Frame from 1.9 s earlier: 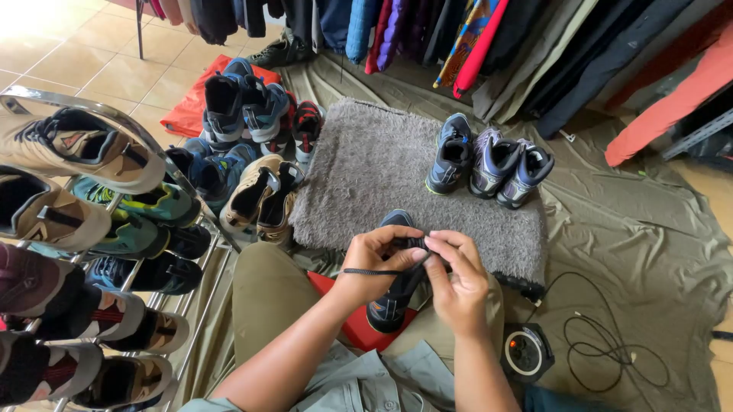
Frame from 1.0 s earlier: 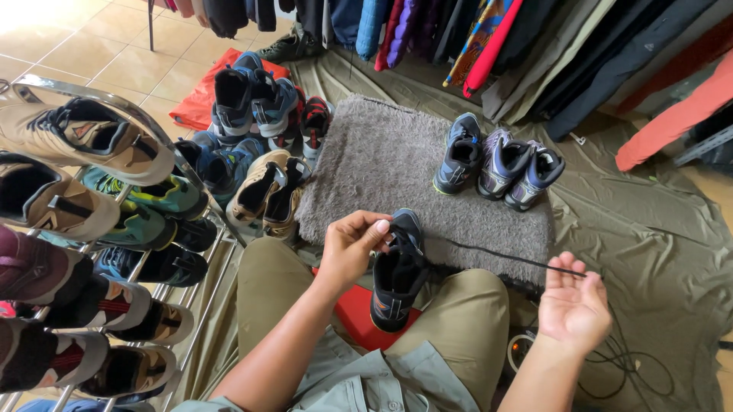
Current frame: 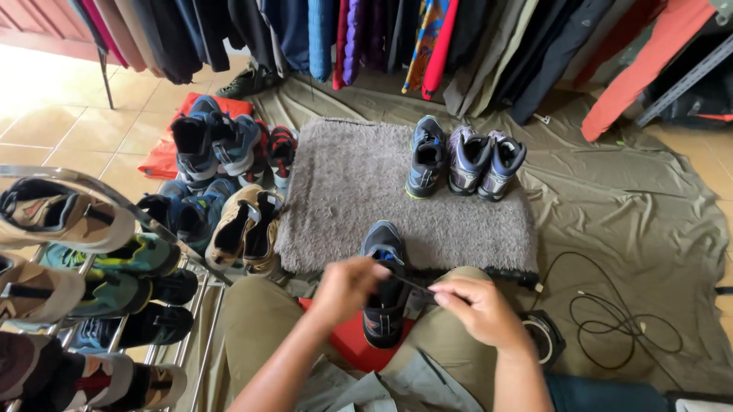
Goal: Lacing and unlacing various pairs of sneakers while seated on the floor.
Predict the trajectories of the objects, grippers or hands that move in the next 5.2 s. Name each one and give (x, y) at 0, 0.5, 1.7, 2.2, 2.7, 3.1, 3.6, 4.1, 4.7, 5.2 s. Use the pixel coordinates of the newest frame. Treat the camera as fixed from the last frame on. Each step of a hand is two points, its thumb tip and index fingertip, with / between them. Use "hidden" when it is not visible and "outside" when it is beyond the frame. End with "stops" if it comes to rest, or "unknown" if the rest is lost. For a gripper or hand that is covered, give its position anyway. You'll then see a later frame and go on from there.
blue and black sneaker: (384, 286) (384, 286) (384, 286) (384, 286) (382, 293) (386, 297) (385, 300) stops
black shoelace: (412, 284) (396, 273) (406, 277) (389, 274) (381, 297) (390, 286) (339, 250) (341, 252) (342, 254) (400, 295)
left hand: (380, 273)/(375, 281) (314, 244)/(300, 224) (437, 291)/(442, 255) (342, 277)/(328, 255) (374, 318)/(383, 298) (311, 255)/(320, 250) (387, 273)/(385, 269) (386, 279)/(383, 277) (386, 269)/(384, 272) (422, 398)/(433, 404)
right hand: (440, 298)/(432, 294) (476, 290)/(467, 287) (430, 273)/(423, 270) (452, 272)/(456, 276) (400, 313)/(389, 295) (467, 274)/(456, 269) (399, 254)/(398, 249) (388, 257)/(391, 249) (386, 271)/(389, 268) (389, 268)/(390, 268)

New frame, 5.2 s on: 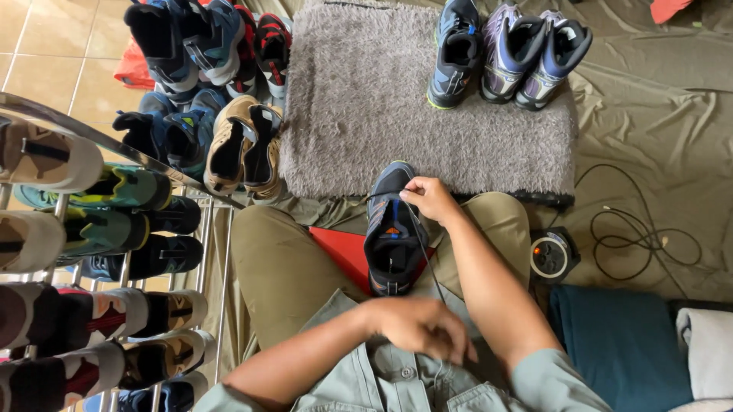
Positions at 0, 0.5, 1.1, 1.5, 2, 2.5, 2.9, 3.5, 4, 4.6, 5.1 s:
black shoelace: (418, 235) (412, 196) (388, 167) (383, 186) (369, 177) (366, 174) (367, 174) (367, 176) (364, 176) (406, 228) (390, 230)
left hand: (443, 356)/(455, 362) (404, 202)/(396, 199) (356, 128)/(370, 143) (301, 130)/(312, 139) (393, 190)/(395, 188) (389, 200)/(372, 186) (401, 214)/(385, 200) (387, 202)/(389, 199) (387, 202)/(381, 206) (404, 263)/(408, 270) (395, 306)/(409, 296)
right hand: (404, 196)/(405, 196) (413, 197)/(412, 190) (381, 199)/(377, 180) (469, 224)/(463, 220) (401, 193)/(394, 194) (399, 189)/(397, 183) (394, 191)/(390, 184) (398, 207)/(399, 205) (398, 209)/(406, 212) (423, 254)/(428, 265) (446, 325)/(433, 319)

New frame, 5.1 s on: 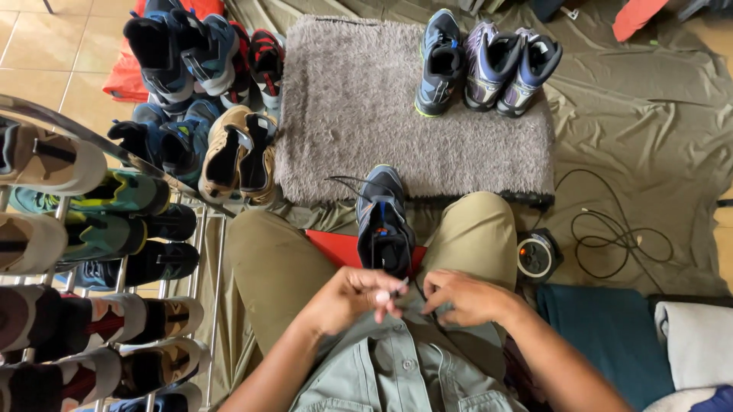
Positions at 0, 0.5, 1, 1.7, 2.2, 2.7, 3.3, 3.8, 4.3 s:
black shoelace: (384, 229) (393, 203) (393, 206) (383, 220) (422, 253) (450, 243) (395, 201) stops
left hand: (391, 298)/(404, 289) (397, 221)/(396, 215) (394, 218)/(393, 217) (382, 168)/(390, 167) (397, 194)/(391, 177) (406, 234)/(406, 230) (236, 161)/(248, 167) (400, 206)/(393, 206) (397, 210)/(373, 186)
right hand: (439, 319)/(427, 314) (409, 225)/(403, 227) (403, 231)/(406, 238) (381, 257)/(381, 270) (497, 310)/(488, 332) (569, 255)/(548, 266) (654, 182)/(650, 172) (405, 203)/(401, 199) (402, 204)/(399, 195)

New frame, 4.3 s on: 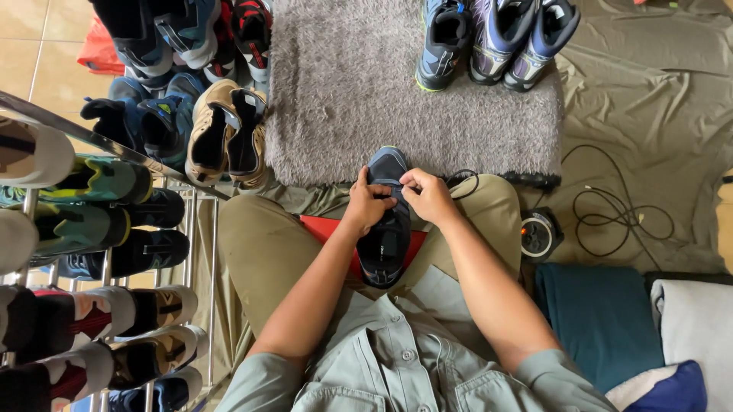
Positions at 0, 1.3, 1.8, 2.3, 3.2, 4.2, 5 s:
blue and black sneaker: (385, 219) (386, 222) (391, 226) (396, 222) (412, 223) stops
black shoelace: (403, 188) (332, 203) (311, 240) (388, 202) (445, 206) (452, 199) (473, 201)
left hand: (399, 200)/(373, 172) (242, 193)/(239, 187) (195, 251)/(200, 241) (399, 216)/(377, 206) (398, 218)/(402, 208) (400, 217)/(403, 209) (398, 212)/(400, 196)
right hand: (404, 192)/(401, 182) (390, 206)/(403, 183) (397, 202)/(393, 195) (405, 313)/(397, 312) (474, 185)/(478, 175) (425, 194)/(427, 191) (414, 194)/(413, 194)

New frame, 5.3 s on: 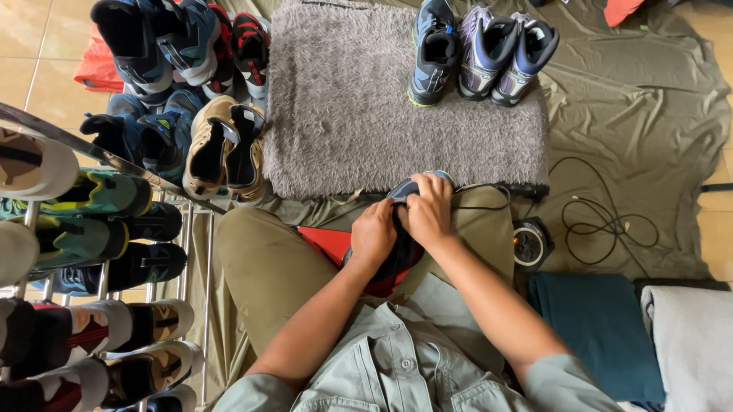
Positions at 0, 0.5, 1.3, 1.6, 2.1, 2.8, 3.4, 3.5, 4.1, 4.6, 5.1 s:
blue and black sneaker: (401, 227) (398, 225) (403, 227) (404, 225) (399, 225) (406, 225) (406, 232) (406, 229) (401, 226) (392, 216) (381, 219)
black shoelace: (466, 204) (463, 200) (477, 223) (481, 243) (463, 237) (474, 230) (517, 237) (516, 234) (450, 209) (424, 204) (467, 223)
left hand: (389, 214)/(391, 200) (385, 212)/(388, 200) (389, 224)/(392, 205) (386, 223)/(389, 204) (382, 219)/(390, 206) (417, 238)/(402, 231) (392, 188)/(396, 192) (401, 201)/(399, 182) (428, 210)/(412, 200) (396, 221)/(396, 208) (374, 218)/(378, 202)
right hand: (398, 208)/(411, 206) (402, 208)/(406, 210) (595, 248)/(598, 238) (622, 292)/(629, 297) (417, 225)/(423, 221) (536, 256)/(531, 250) (671, 280)/(676, 290) (676, 276)/(679, 278) (491, 214)/(492, 203) (474, 237)/(470, 232) (631, 276)/(624, 263)

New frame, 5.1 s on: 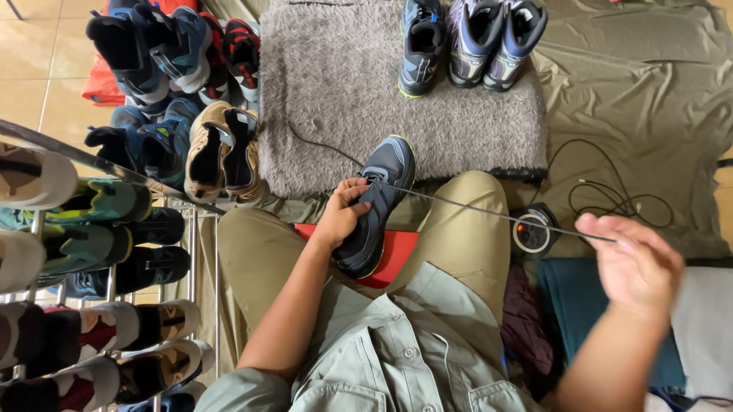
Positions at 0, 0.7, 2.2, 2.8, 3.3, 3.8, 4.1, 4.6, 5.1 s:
blue and black sneaker: (373, 207) (384, 205) (388, 208) (380, 219) (383, 220) (392, 214) (396, 214) stops
black shoelace: (458, 205) (378, 174) (378, 176) (312, 220) (356, 186) (368, 186) (447, 201) (458, 223) (404, 204)
left hand: (366, 206)/(370, 191) (395, 212)/(394, 197) (392, 204)/(392, 205) (153, 208)/(162, 210) (381, 209)/(367, 196) (368, 213)/(374, 195) (369, 216)/(375, 198) (374, 220)/(382, 203) (373, 218)/(378, 218)
right hand: (626, 246)/(618, 233) (410, 200)/(412, 202) (396, 202)/(401, 192) (397, 209)/(400, 198) (402, 207)/(400, 196) (404, 193)/(407, 190) (526, 170)/(535, 146) (529, 180)/(529, 168) (392, 195)/(399, 195)

